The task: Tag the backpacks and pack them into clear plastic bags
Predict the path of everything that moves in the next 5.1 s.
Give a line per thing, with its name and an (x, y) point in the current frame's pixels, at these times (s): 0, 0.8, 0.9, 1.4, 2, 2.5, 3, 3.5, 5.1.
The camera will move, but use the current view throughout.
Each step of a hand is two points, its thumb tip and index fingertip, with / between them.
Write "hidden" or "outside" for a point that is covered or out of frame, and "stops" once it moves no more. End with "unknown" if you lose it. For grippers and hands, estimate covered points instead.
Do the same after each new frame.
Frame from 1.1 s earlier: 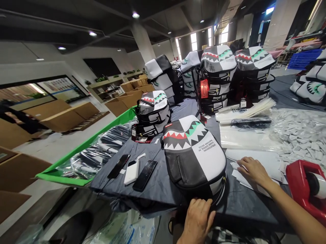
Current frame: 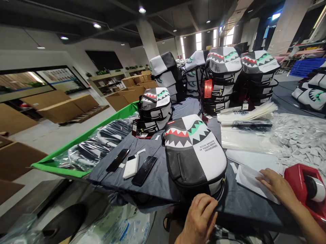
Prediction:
black and white shark-mouth backpack: (196, 155) (196, 155) (196, 155) (196, 155) (196, 155) (196, 155) (196, 155) (196, 157) (191, 145)
translucent white wrapping sheet: (256, 183) (238, 227) (232, 231) (213, 218) (204, 211) (223, 222) (220, 197) (211, 203) (200, 186)
left hand: (215, 214)/(220, 204) (230, 215)/(234, 217) (222, 214)/(225, 213) (192, 201)/(193, 204) (195, 223)/(200, 221) (208, 208)/(207, 205) (206, 205)/(209, 199) (204, 207)/(202, 208) (184, 191)/(176, 183)
right hand: (256, 175)/(258, 175) (238, 213)/(231, 197) (232, 208)/(229, 202) (216, 200)/(214, 195) (219, 206)/(206, 199) (230, 206)/(231, 200) (225, 176)/(231, 177) (223, 192)/(217, 191) unknown

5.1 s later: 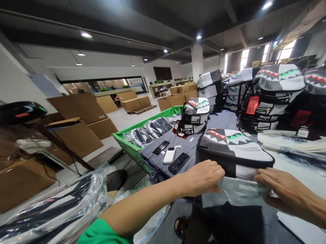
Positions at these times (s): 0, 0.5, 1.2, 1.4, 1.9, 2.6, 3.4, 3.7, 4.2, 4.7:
black and white shark-mouth backpack: (233, 152) (234, 150) (233, 157) (234, 156) (228, 156) (224, 163) stops
translucent white wrapping sheet: (240, 191) (244, 183) (241, 196) (242, 194) (235, 196) (228, 210) (231, 212) (232, 214) (233, 215) (230, 215)
left hand: (221, 191)/(217, 180) (226, 187)/(220, 180) (230, 190)/(221, 192) (229, 186)/(222, 190) (225, 195)/(223, 191) (218, 219)/(216, 206) (222, 212)/(220, 210) (224, 214)/(218, 212) (218, 215)/(214, 215) (221, 219)/(213, 212)

